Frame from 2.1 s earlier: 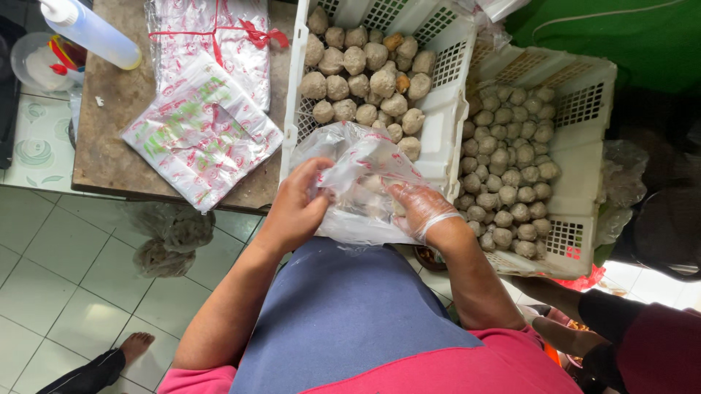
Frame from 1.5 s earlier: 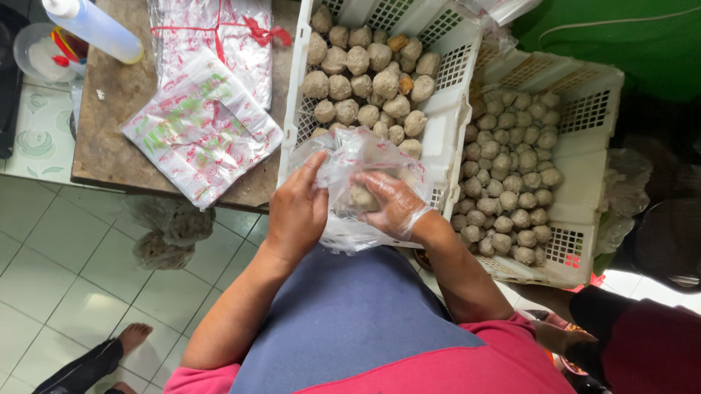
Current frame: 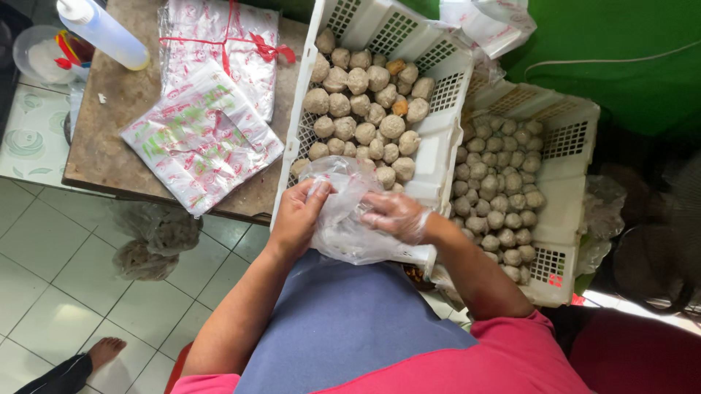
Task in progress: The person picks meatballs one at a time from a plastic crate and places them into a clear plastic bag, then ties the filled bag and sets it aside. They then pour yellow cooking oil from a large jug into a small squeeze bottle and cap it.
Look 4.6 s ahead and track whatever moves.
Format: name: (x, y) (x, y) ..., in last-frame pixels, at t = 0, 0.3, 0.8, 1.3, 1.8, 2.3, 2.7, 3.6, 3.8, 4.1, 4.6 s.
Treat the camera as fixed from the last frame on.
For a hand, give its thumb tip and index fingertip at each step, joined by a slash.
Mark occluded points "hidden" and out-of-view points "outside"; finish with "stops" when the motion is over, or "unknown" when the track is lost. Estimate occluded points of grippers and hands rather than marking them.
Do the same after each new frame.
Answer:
meatball: (392, 127) (392, 127) (388, 130) (367, 209) hidden hidden hidden hidden hidden hidden hidden
meatball: (409, 142) (409, 142) (409, 142) (409, 142) hidden hidden hidden hidden hidden (438, 183) (333, 199)
left hand: (328, 187)/(338, 192) (326, 183)/(340, 183) (327, 183)/(342, 181) (322, 182)/(340, 176) (318, 181)/(336, 174) (323, 181)/(341, 173) (322, 181)/(341, 175) (328, 201)/(316, 165) (329, 191)/(333, 168) (344, 194)/(351, 181) (328, 183)/(341, 167)
right hand: (365, 215)/(360, 203) (390, 139)/(391, 119) (385, 134)/(381, 114) (362, 225)/(359, 201) (409, 141)/(406, 137) (410, 146)/(405, 140) (406, 143)/(402, 139) (404, 141)/(401, 140) (412, 145)/(408, 134) (431, 193)/(428, 171) (361, 232)/(370, 195)

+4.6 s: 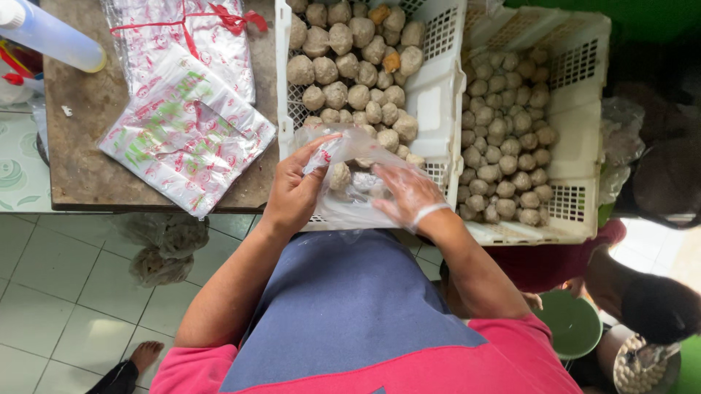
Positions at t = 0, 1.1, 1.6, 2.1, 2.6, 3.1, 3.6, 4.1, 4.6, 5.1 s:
meatball: (411, 60) (410, 80) (367, 158) (372, 152) hidden hidden hidden hidden hidden hidden
meatball: (413, 34) (413, 34) (413, 34) (413, 34) (381, 120) (352, 197) (357, 197) (357, 198) (356, 195) hidden
meatball: (341, 38) (341, 38) (341, 38) (341, 38) (341, 38) (341, 38) (343, 45) (346, 177) (341, 171) hidden
meatball: (361, 31) (361, 31) (361, 31) (361, 31) (361, 31) (361, 31) (361, 31) (361, 31) (354, 39) (338, 182)
left hand: (331, 160)/(341, 140) (329, 170)/(340, 148) (308, 151)/(329, 147) (323, 161)/(337, 150) (339, 172)/(339, 158) (310, 160)/(332, 151) (313, 159)/(336, 153) (304, 156)/(331, 150) (303, 158)/(330, 152) (292, 156)/(318, 140)
right hand: (373, 203)/(374, 163) (400, 99)/(392, 81) (370, 190)/(366, 157) (410, 103)/(408, 98) (405, 61)/(405, 45) (356, 136)/(348, 128) (349, 68)/(343, 51) (358, 184)/(344, 170) (358, 51)/(355, 28) (359, 187)/(343, 169)

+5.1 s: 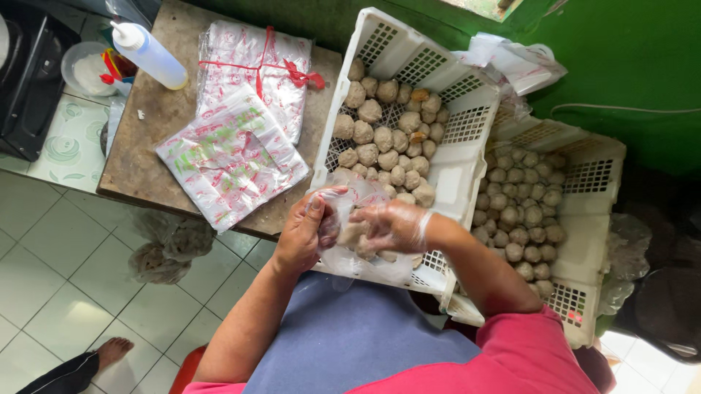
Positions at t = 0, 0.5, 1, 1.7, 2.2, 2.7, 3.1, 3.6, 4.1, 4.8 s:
meatball: (370, 111) (368, 112) (371, 224) hidden hidden hidden hidden hidden hidden hidden
meatball: (343, 127) (343, 127) (343, 127) (343, 126) (363, 221) hidden hidden hidden hidden hidden
meatball: (363, 131) (363, 131) (363, 131) (363, 131) (363, 131) (355, 131) (382, 227) (376, 223) hidden hidden
meatball: (409, 121) (409, 121) (409, 121) (409, 121) (409, 121) (409, 121) (409, 121) (389, 112) (377, 234) hidden
left hand: (319, 199)/(345, 190) (321, 201)/(348, 193) (325, 198)/(352, 192) (336, 211)/(362, 208) (330, 199)/(356, 199) (332, 200)/(358, 202) (330, 200)/(357, 194) (326, 201)/(355, 198) (326, 198)/(355, 193) (326, 207)/(353, 198)
right hand: (370, 240)/(360, 219) (361, 113)/(372, 101) (365, 238)/(365, 210) (338, 136)/(345, 114) (373, 241)/(364, 214) (350, 137)/(352, 121) (382, 242)/(369, 215) (372, 125)/(384, 109) (386, 247)/(374, 226) (387, 151)/(385, 127)

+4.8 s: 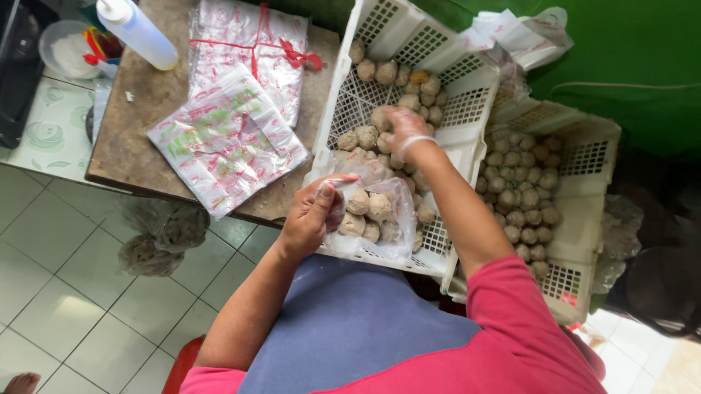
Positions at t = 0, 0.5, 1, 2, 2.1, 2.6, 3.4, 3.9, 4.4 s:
clear plastic bag: (370, 211) (368, 210) (371, 209) (368, 208) (369, 206) (369, 208) (371, 208) (373, 207) (359, 197)
meatball: (382, 118) (406, 142) hidden hidden hidden hidden hidden hidden hidden
meatball: (386, 142) (386, 142) (386, 142) (386, 142) (384, 141) (408, 195) hidden hidden hidden
meatball: (386, 72) (386, 72) (386, 72) (386, 72) (386, 72) (386, 72) (383, 73) (379, 108) hidden
left hand: (328, 188)/(355, 180) (326, 187)/(352, 176) (324, 190)/(352, 189) (320, 193)/(348, 188) (323, 192)/(350, 188) (319, 183)/(345, 172) (328, 197)/(354, 202) (329, 192)/(356, 195) (329, 200)/(346, 187)
right hand: (385, 135)/(382, 111) (393, 159)/(386, 148) (390, 150)/(389, 137) (379, 149)/(375, 134) (381, 151)/(378, 132) (397, 206)/(383, 185) (384, 90)/(380, 72) (369, 119)/(373, 99) (349, 234)/(342, 212)

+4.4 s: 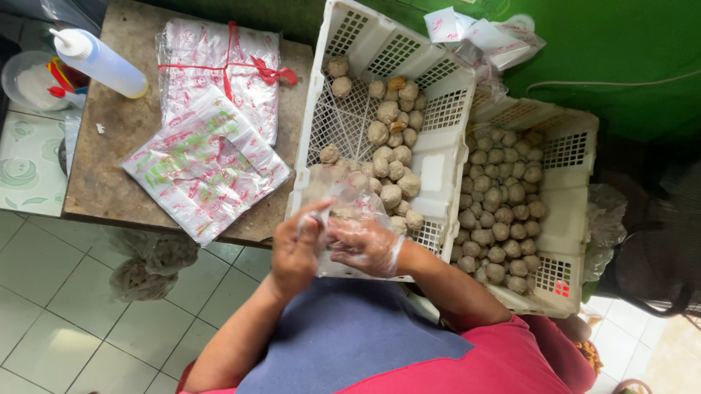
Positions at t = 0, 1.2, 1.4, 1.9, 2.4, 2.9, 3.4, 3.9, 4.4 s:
clear plastic bag: (345, 213) (343, 219) (341, 218) (356, 216) (343, 224) (355, 226) (354, 225) (365, 226) (353, 225)
meatball: (378, 132) (355, 243) (339, 239) hidden hidden hidden hidden hidden hidden
meatball: (388, 112) (388, 112) (388, 112) (377, 168) (364, 233) (382, 242) hidden hidden hidden
meatball: (409, 184) (409, 184) (409, 184) (409, 184) (409, 184) (409, 184) (409, 184) (396, 201) (381, 221)
left hand: (314, 222)/(330, 205) (298, 210)/(323, 195) (290, 206)/(316, 194) (287, 207)/(314, 195) (291, 201)/(320, 191) (292, 199)/(321, 188) (297, 207)/(324, 199) (308, 212)/(326, 193) (317, 208)/(334, 203)
right hand: (338, 250)/(330, 228) (356, 257)/(342, 231) (339, 244)/(331, 220) (377, 127)/(377, 107) (363, 243)/(352, 214) (401, 230)/(405, 223) (399, 263)/(398, 256) (408, 182)/(408, 179) (376, 236)/(367, 199)

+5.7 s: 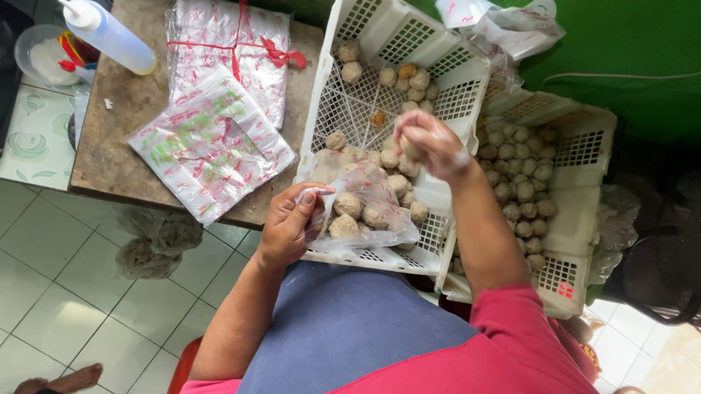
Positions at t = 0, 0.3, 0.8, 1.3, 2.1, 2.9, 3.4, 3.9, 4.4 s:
clear plastic bag: (361, 208) (349, 209) (353, 210) (363, 207) (379, 215) (415, 210) (259, 92) (173, 165) (189, 182)
meatball: (413, 143) (345, 208) (346, 202) hidden hidden hidden hidden hidden hidden
left hand: (312, 194)/(332, 192) (310, 192)/(331, 188) (308, 191)/(328, 186) (314, 191)/(321, 173) (322, 183)/(346, 154) (340, 183)/(332, 139) unknown
right hand: (411, 139)/(402, 134) (346, 233)/(339, 199) (391, 218)/(400, 192) (437, 216)/(435, 211) (475, 212)/(455, 190) (597, 153)/(566, 128) outside (248, 142)/(251, 130) (223, 191)/(215, 147)

